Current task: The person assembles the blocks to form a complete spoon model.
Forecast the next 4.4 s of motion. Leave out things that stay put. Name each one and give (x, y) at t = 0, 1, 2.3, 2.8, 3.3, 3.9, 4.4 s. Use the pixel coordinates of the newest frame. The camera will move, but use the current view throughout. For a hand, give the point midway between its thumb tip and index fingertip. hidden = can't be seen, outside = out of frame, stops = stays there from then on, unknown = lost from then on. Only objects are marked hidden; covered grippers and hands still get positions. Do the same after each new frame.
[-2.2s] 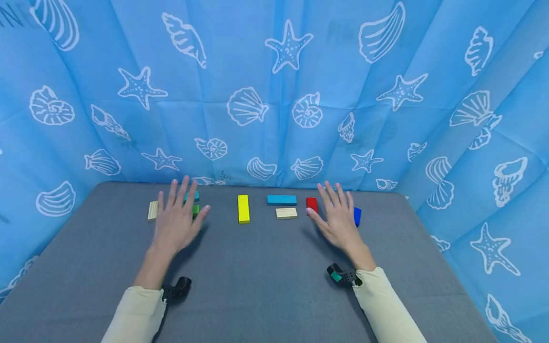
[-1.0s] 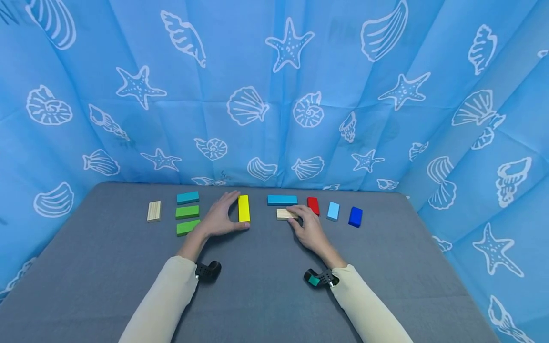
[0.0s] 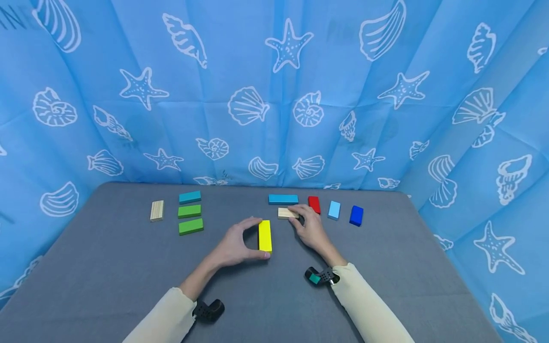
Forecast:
long yellow block: (265, 235) hidden (269, 248) stops
natural wood block: (288, 212) (288, 212) (286, 215) (268, 223) stops
right hand: (294, 213) (294, 214) (292, 215) (275, 223) stops

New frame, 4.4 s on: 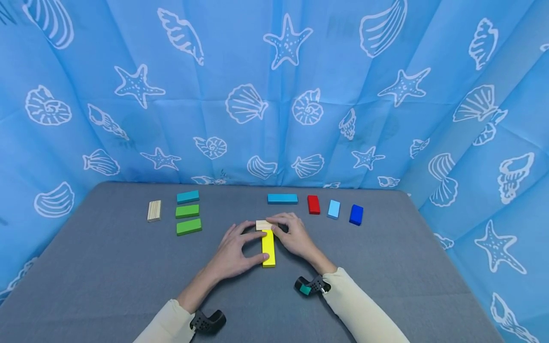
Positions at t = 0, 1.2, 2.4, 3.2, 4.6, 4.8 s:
dark blue block: (356, 214) (356, 214) (356, 214) (356, 214) (350, 210) (337, 211)
right hand: (274, 224) (279, 219) (325, 209) (363, 211) (355, 210) (342, 211)

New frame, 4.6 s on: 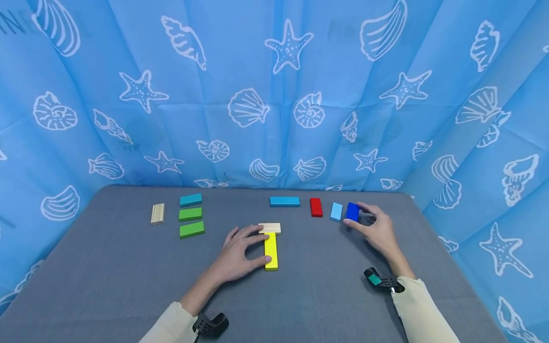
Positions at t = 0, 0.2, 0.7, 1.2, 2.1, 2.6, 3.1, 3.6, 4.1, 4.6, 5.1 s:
dark blue block: (353, 212) (339, 214) (305, 235) (282, 272) (272, 283) stops
right hand: (358, 213) (344, 214) (306, 233) (282, 270) (272, 283) (271, 285) (272, 283) (279, 272) (292, 252) (323, 220) (342, 209)

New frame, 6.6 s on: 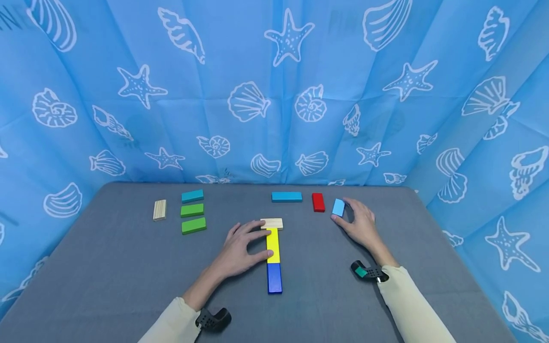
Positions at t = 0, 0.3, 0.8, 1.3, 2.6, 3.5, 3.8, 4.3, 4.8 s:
light blue block: (338, 208) (338, 208) (340, 206) (314, 220) (276, 299) (276, 310) stops
right hand: (345, 208) (345, 209) (346, 207) (319, 220) (279, 298) (275, 308) (274, 310) (273, 314) (276, 309)

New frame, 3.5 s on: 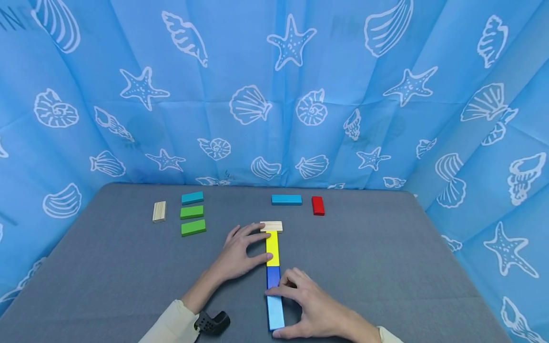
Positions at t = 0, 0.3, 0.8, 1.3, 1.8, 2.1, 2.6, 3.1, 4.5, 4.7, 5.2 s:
long teal block: (287, 199) (287, 199) (287, 199) (287, 199) (287, 199) (287, 199) (287, 199) (287, 199) (284, 203) (284, 204) (271, 216)
right hand: (275, 311) (274, 313) (273, 317) (276, 312) (283, 273) (287, 244) (290, 212) (288, 200) (292, 204) (291, 205) (279, 214)

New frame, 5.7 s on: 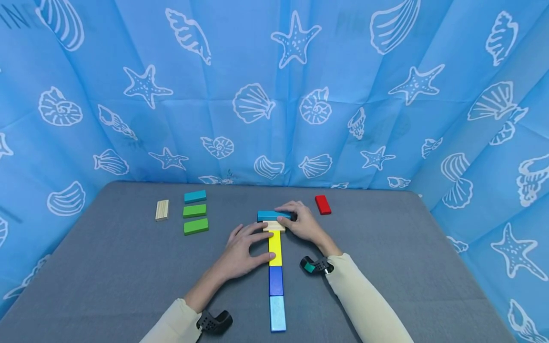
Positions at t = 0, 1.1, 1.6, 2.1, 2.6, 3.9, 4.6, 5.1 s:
red block: (323, 205) (323, 205) (323, 205) (323, 205) (323, 205) (321, 204) (311, 201) (293, 200)
right hand: (281, 215) (282, 216) (291, 204) (321, 195) (329, 201) (326, 204) (317, 200) (297, 200)

